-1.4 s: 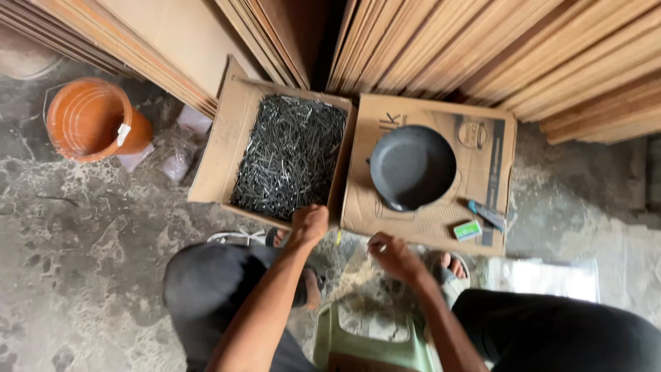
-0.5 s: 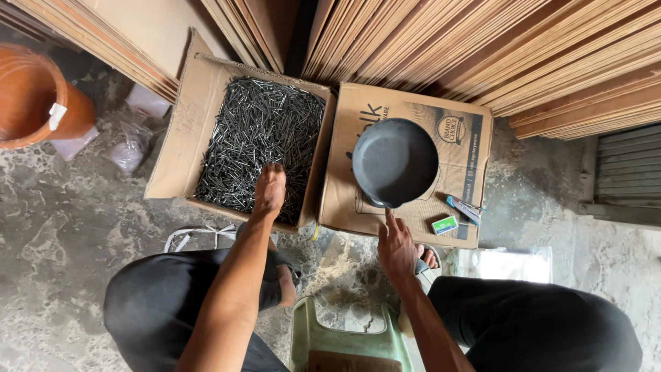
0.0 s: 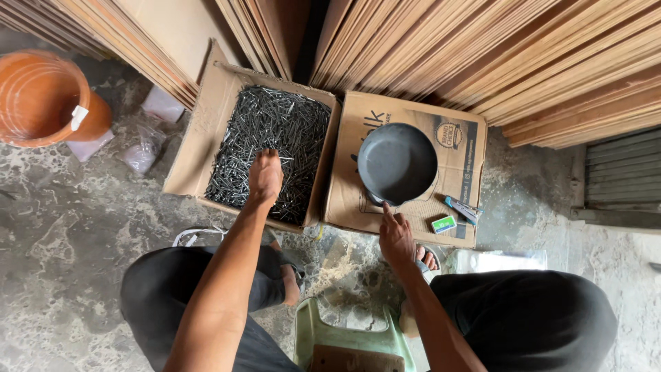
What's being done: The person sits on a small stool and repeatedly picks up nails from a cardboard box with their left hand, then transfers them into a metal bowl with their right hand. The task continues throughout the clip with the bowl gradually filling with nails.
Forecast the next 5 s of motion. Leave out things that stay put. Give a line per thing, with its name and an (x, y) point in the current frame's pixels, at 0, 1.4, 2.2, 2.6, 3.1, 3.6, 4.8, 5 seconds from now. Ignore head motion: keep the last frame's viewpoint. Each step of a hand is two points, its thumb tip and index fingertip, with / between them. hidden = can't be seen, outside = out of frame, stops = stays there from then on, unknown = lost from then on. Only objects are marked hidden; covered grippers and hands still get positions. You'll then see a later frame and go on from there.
small bunch of steel nails: (281, 158) (280, 156) (274, 161) (280, 179) (332, 190) hidden (409, 155) (409, 155)
left hand: (278, 170)/(280, 160) (265, 163)/(268, 164) (264, 168)/(263, 169) (264, 186)/(268, 190) (327, 182)/(332, 182) (331, 179)/(314, 166) (291, 192)/(291, 192) (282, 187)/(285, 186)
right hand: (384, 224)/(383, 204) (370, 202)/(405, 191) (370, 192)/(402, 180) (355, 211)/(367, 205) (330, 202)/(325, 194) (372, 181)/(372, 179) (353, 227)/(353, 226) (349, 224)/(346, 221)

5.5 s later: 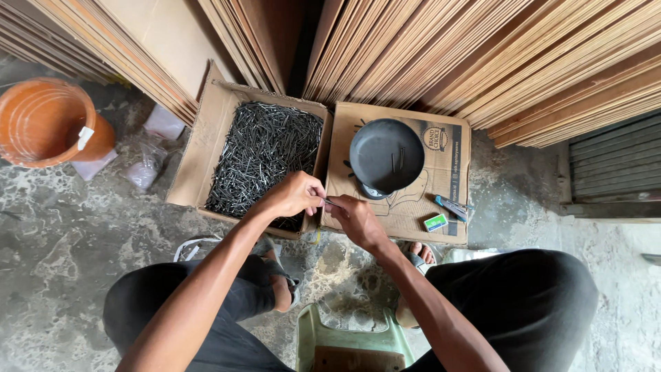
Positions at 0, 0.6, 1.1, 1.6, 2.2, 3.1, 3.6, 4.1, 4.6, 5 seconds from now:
small bunch of steel nails: (328, 202) (380, 151) (380, 151) (380, 151) (380, 151) (380, 151) (380, 151) hidden hidden hidden
small bunch of steel nails: hidden hidden hidden hidden hidden (327, 190) (341, 196) (378, 149) hidden hidden
left hand: (320, 204)/(322, 203) (277, 213)/(280, 195) (287, 203)/(288, 201) (285, 203)/(287, 201) (287, 207)/(289, 204) (320, 198)/(328, 195) (334, 190)/(339, 165) (288, 214)/(288, 198) (293, 217)/(286, 201) (293, 224)/(291, 217)
right hand: (329, 210)/(324, 205) (382, 172)/(397, 155) (399, 167)/(402, 155) (398, 167)/(398, 158) (392, 168)/(390, 161) (332, 206)/(339, 168) (343, 199)/(341, 205) (380, 175)/(399, 161) (384, 176)/(388, 162) (386, 176)/(387, 163)

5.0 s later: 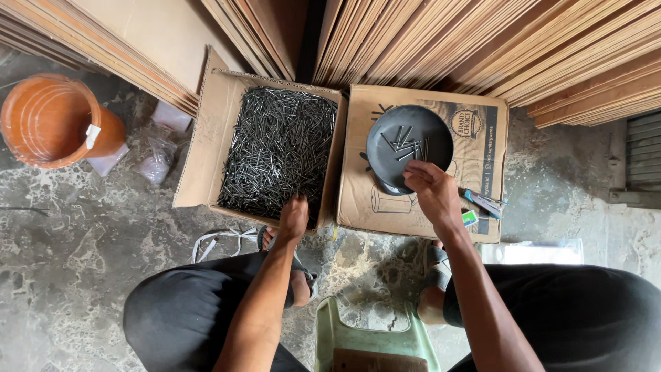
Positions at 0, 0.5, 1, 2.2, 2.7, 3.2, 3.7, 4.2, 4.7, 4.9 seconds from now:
small bunch of steel nails: hidden (282, 181) (297, 171) hidden (376, 177) hidden hidden hidden hidden hidden
small bunch of steel nails: hidden hidden hidden hidden hidden hidden hidden hidden (317, 150) (386, 164)
left hand: (308, 219)/(306, 212) (294, 205)/(293, 191) (289, 185)/(295, 175) (362, 203)/(354, 203) (381, 181)/(381, 181) (303, 198)/(301, 186) (312, 199)/(305, 191) (304, 202)/(304, 199) (318, 156)/(320, 149) (384, 172)/(382, 160)
right hand: (409, 179)/(410, 162) (408, 183)/(404, 167) (396, 198)/(397, 178) (407, 177)/(425, 161) (386, 177)/(377, 179) (385, 186)/(380, 171) (376, 191)/(368, 181) (385, 193)/(376, 181) (392, 195)/(387, 183) (405, 167)/(390, 171)

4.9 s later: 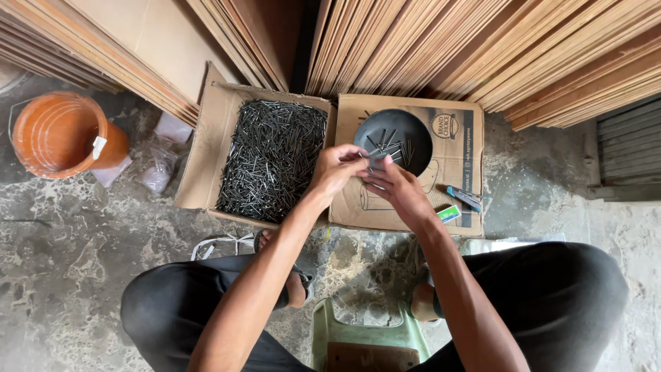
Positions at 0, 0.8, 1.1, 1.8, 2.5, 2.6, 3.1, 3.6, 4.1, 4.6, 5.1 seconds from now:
small bunch of steel nails: hidden hidden hidden (287, 197) (326, 195) (330, 195) hidden hidden hidden hidden hidden
left hand: (368, 163)/(367, 153) (304, 163)/(307, 149) (301, 215)/(295, 203) (290, 202)/(292, 202) (320, 198)/(324, 195) (320, 195)/(326, 192) (295, 182)/(296, 176) (306, 210)/(301, 197) (305, 212)/(304, 204) (284, 182)/(284, 182) (276, 177)/(280, 177)
right hand: (384, 155)/(373, 162) (379, 164)/(376, 154) (346, 198)/(339, 189) (351, 199)/(342, 191) (319, 205)/(318, 188) (323, 203)/(318, 199) (384, 153)/(374, 162) (384, 156)/(379, 159) (374, 166)/(373, 166) (369, 168)/(370, 165) (363, 175)/(363, 169)

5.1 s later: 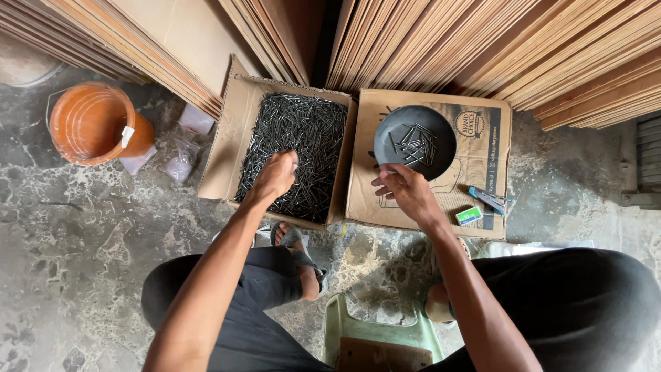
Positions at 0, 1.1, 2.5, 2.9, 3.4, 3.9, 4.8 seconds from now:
small bunch of steel nails: hidden hidden (309, 174) (364, 188) hidden hidden hidden
left hand: (294, 172)/(297, 172) (322, 208)/(325, 196) (313, 180)/(316, 178) (359, 181)/(362, 172) (321, 188)/(318, 181) (321, 211)/(322, 209) (303, 185)/(301, 171)
right hand: (381, 174)/(381, 168) (383, 179)/(385, 168) (378, 186)/(379, 175) (356, 199)/(355, 196) (405, 163)/(428, 152) (391, 181)/(392, 165) (392, 178)/(391, 165)

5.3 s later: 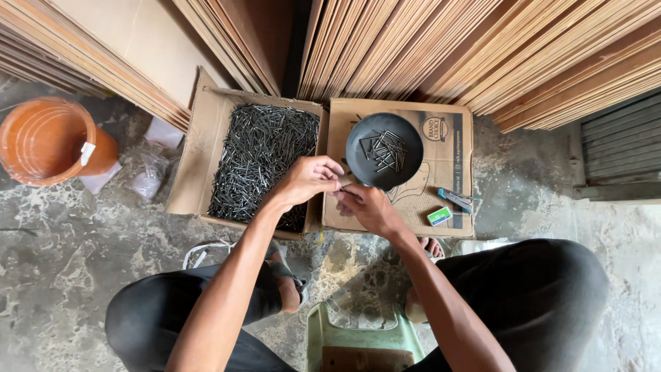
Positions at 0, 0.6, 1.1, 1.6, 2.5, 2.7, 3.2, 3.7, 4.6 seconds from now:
small bunch of steel nails: hidden hidden hidden hidden hidden hidden (276, 199) (331, 184) hidden
left hand: (338, 189)/(343, 172) (287, 212)/(284, 203) (294, 225)/(297, 207) (298, 227)/(300, 210) (302, 226)/(305, 215) (302, 224)/(303, 209) (280, 197)/(281, 198) (328, 182)/(328, 175) (293, 218)/(290, 207)
right hand: (338, 196)/(334, 202) (370, 168)/(393, 153) (371, 180)/(374, 164) (374, 181)/(373, 166) (373, 177)/(371, 166) (377, 174)/(374, 163) (381, 176)/(378, 164) (343, 198)/(341, 177) (361, 192)/(356, 180)

